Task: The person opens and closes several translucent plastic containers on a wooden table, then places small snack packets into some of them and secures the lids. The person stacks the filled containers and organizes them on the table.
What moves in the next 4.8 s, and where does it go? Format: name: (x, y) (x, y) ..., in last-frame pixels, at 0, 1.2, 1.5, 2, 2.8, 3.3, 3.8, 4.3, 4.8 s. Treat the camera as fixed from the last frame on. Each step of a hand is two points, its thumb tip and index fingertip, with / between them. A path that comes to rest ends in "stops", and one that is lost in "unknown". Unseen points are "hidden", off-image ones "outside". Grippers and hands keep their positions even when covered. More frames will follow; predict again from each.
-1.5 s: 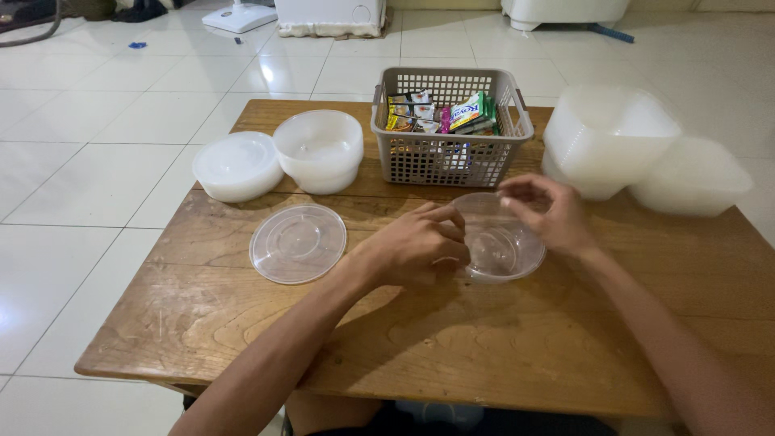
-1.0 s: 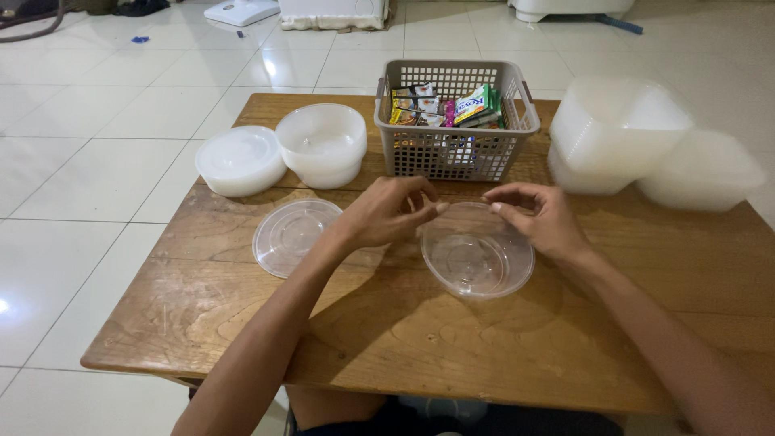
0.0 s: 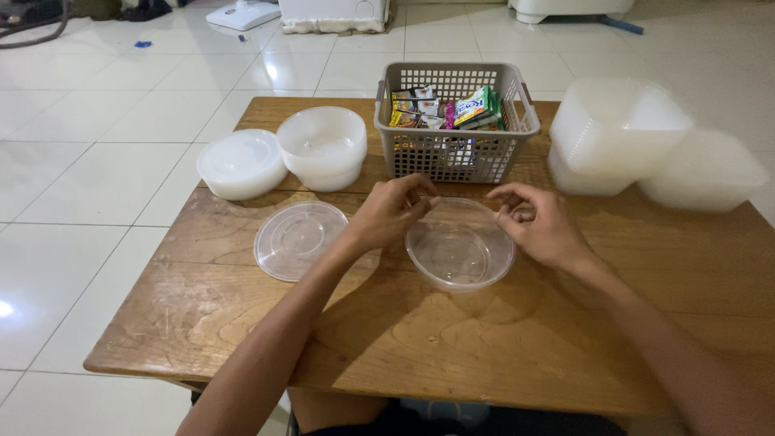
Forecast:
clear round plastic container: (459, 246) (457, 235) (457, 233) (456, 230) (458, 242) stops
black and yellow snack packet: hidden (414, 106) (414, 104) (429, 79) (453, 209) (470, 187) (457, 221) (457, 240) (454, 243)
left hand: (434, 200)/(432, 195) (419, 198)/(432, 188) (418, 198)/(433, 191) (417, 197)/(431, 188) (443, 197)/(445, 165) (454, 201)/(444, 164) (448, 200)/(445, 186) (440, 212)/(442, 207) (435, 212)/(435, 204)
right hand: (498, 215)/(492, 199) (431, 128)/(439, 120) (429, 128)/(432, 114) (446, 77)/(448, 68) (486, 201)/(477, 184) (485, 195)/(490, 184) (483, 208)/(475, 189) (475, 223)/(469, 205) (471, 234)/(470, 224)

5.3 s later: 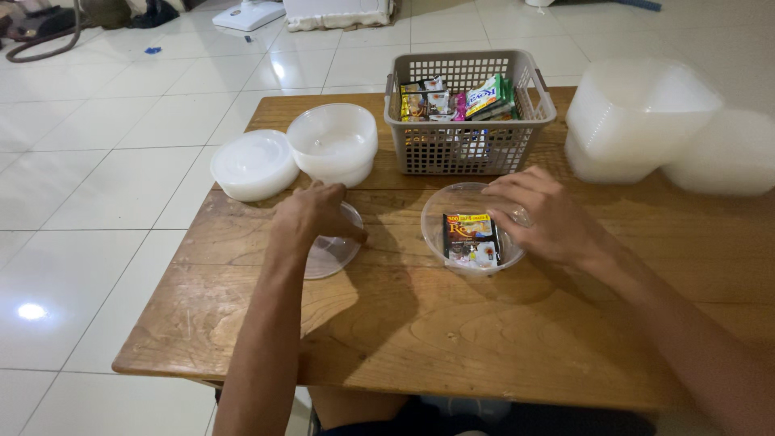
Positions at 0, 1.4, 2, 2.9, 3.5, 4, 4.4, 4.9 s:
clear round plastic container: (472, 230) (473, 228) (478, 229) (482, 233) (482, 232) (490, 237) stops
clear round lid: (320, 240) (354, 240) (377, 250) (293, 290) (298, 286) (319, 254) (434, 188) (503, 210)
left hand: (363, 233)/(342, 198) (385, 268)/(363, 191) (401, 287)/(396, 201) (392, 257)/(380, 186) (357, 287)/(307, 246) (341, 252)/(294, 220) (377, 147)/(436, 138) (459, 166)/(464, 162)
right hand: (490, 216)/(488, 192) (492, 213)/(489, 190) (494, 214)/(490, 191) (491, 215)/(489, 188) (489, 226)/(487, 183) (490, 207)/(491, 172) (505, 194)/(504, 139) (525, 169)/(516, 148)

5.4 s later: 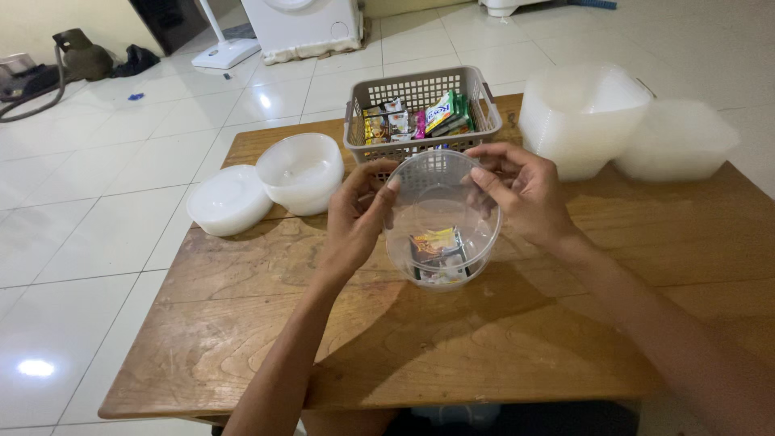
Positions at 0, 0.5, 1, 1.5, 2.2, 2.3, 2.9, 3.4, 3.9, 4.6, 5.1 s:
clear round lid: (443, 212) (441, 221) (440, 236) (440, 239) (448, 239) (447, 238) (447, 243) (446, 241) (445, 241) stops
left hand: (394, 182)/(397, 167) (394, 183)/(398, 171) (401, 207)/(401, 193) (400, 213)/(403, 208) (439, 289)/(416, 194) (439, 290)/(417, 194) (438, 296)/(419, 199) (437, 289)/(429, 196) (441, 285)/(429, 193) (438, 291)/(429, 204) (441, 287)/(429, 197)
right hand: (476, 173)/(467, 155) (479, 172)/(483, 176) (469, 202)/(475, 201) (469, 205)/(475, 209) (472, 288)/(451, 191) (473, 288)/(449, 192) (470, 292)/(446, 200) (464, 289)/(445, 194) (458, 275)/(443, 195) (451, 276)/(441, 196) (450, 273)/(442, 194)

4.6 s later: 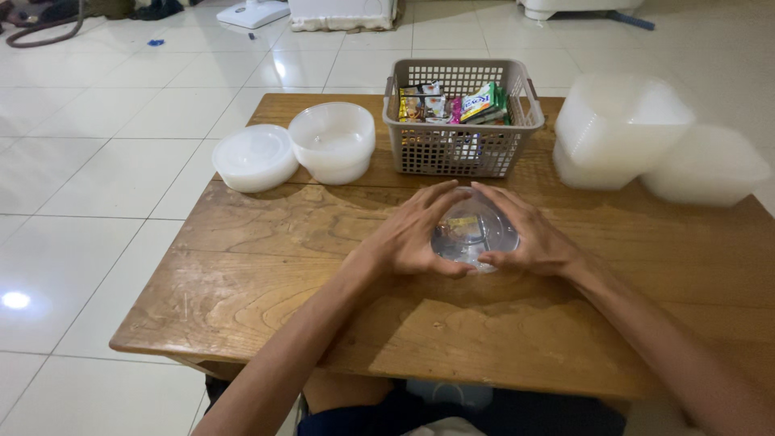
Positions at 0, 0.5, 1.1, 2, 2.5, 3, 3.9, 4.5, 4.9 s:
clear round plastic container: (473, 234) (474, 233) (467, 224) (463, 220) (465, 163) (309, 74) (285, 101) (281, 95) (274, 93)
clear round lid: (473, 228) (474, 227) (467, 218) (463, 214) (469, 158) (310, 67) (285, 95) (280, 89) (273, 86)
black and yellow snack packet: (464, 237) (464, 237) (464, 237) (464, 237) (446, 167) (307, 72) (286, 108) (285, 104) (278, 100)
stack of round plastic containers: (332, 142) (332, 142) (332, 142) (307, 211) (307, 194) stops
stack of round lids: (256, 159) (256, 159) (256, 159) (256, 159) (250, 155) (228, 176) stops
left hand: (464, 274)/(465, 189) (467, 271)/(465, 182) (393, 165)/(379, 128) (283, 202)/(281, 190) (258, 178)/(250, 171) (235, 163)/(231, 162) (235, 163)/(232, 153) (232, 162)/(232, 152) (227, 163)/(227, 152)
right hand: (478, 262)/(476, 182) (477, 258)/(478, 180) (485, 232)/(486, 178) (491, 209)/(493, 180) (495, 143)/(493, 129) (318, 41)/(322, 59) (292, 116)/(276, 90) (302, 101)/(275, 86) (292, 123)/(288, 116)

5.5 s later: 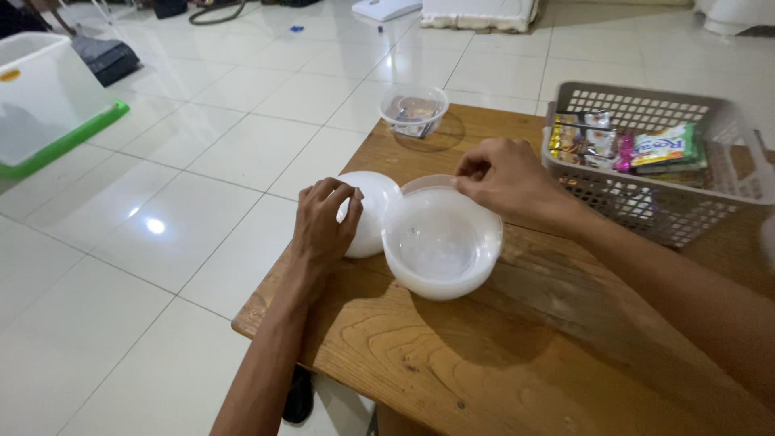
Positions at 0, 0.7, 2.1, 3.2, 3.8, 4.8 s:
stack of round lids: (362, 213) (393, 243) (393, 243) (393, 243) (373, 229) (381, 239)
clear round plastic container: (443, 226) (695, 290) (703, 350) (686, 341) (704, 350) (691, 351)
left hand: (359, 195)/(356, 196) (527, 270)/(539, 254) (632, 288)/(637, 265) (627, 254)/(606, 247) (373, 261)/(339, 191) (370, 246)/(348, 194)
right hand: (460, 183)/(463, 179) (733, 237)/(731, 231) (723, 297)/(710, 282) (730, 299)/(725, 274) (721, 306)/(719, 277) (713, 310)/(708, 283)

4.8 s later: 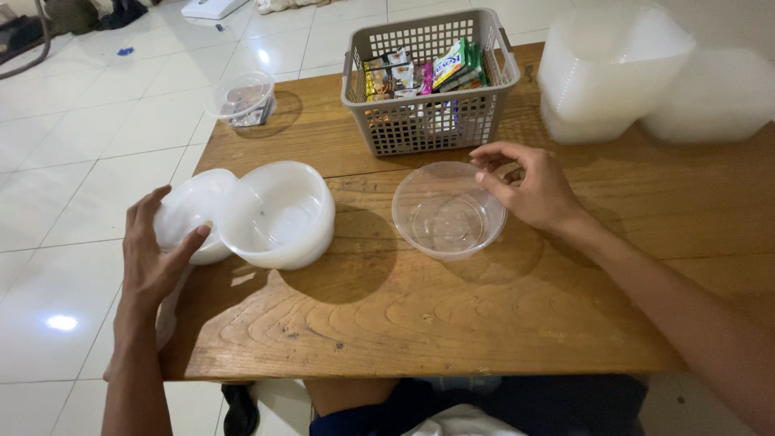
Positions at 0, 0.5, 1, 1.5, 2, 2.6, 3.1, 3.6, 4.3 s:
clear round lid: (197, 208) (179, 200) (201, 210) (202, 196) (170, 177) (365, 133) (426, 135) (550, 111) (542, 198)
left hand: (206, 229)/(165, 189) (204, 224)/(168, 202) (218, 237)/(189, 207) (222, 220)/(176, 176) (204, 204)/(146, 150) (408, 205)/(360, 93) (461, 208)/(416, 105) (431, 181)/(420, 140) (403, 183)/(405, 170)
right hand: (480, 176)/(475, 157) (476, 181)/(471, 161) (474, 184)/(468, 161) (472, 185)/(468, 161) (473, 184)/(469, 160) (488, 158)/(482, 136) (502, 146)/(478, 136) (578, 92)/(568, 84) (532, 234)/(517, 195)

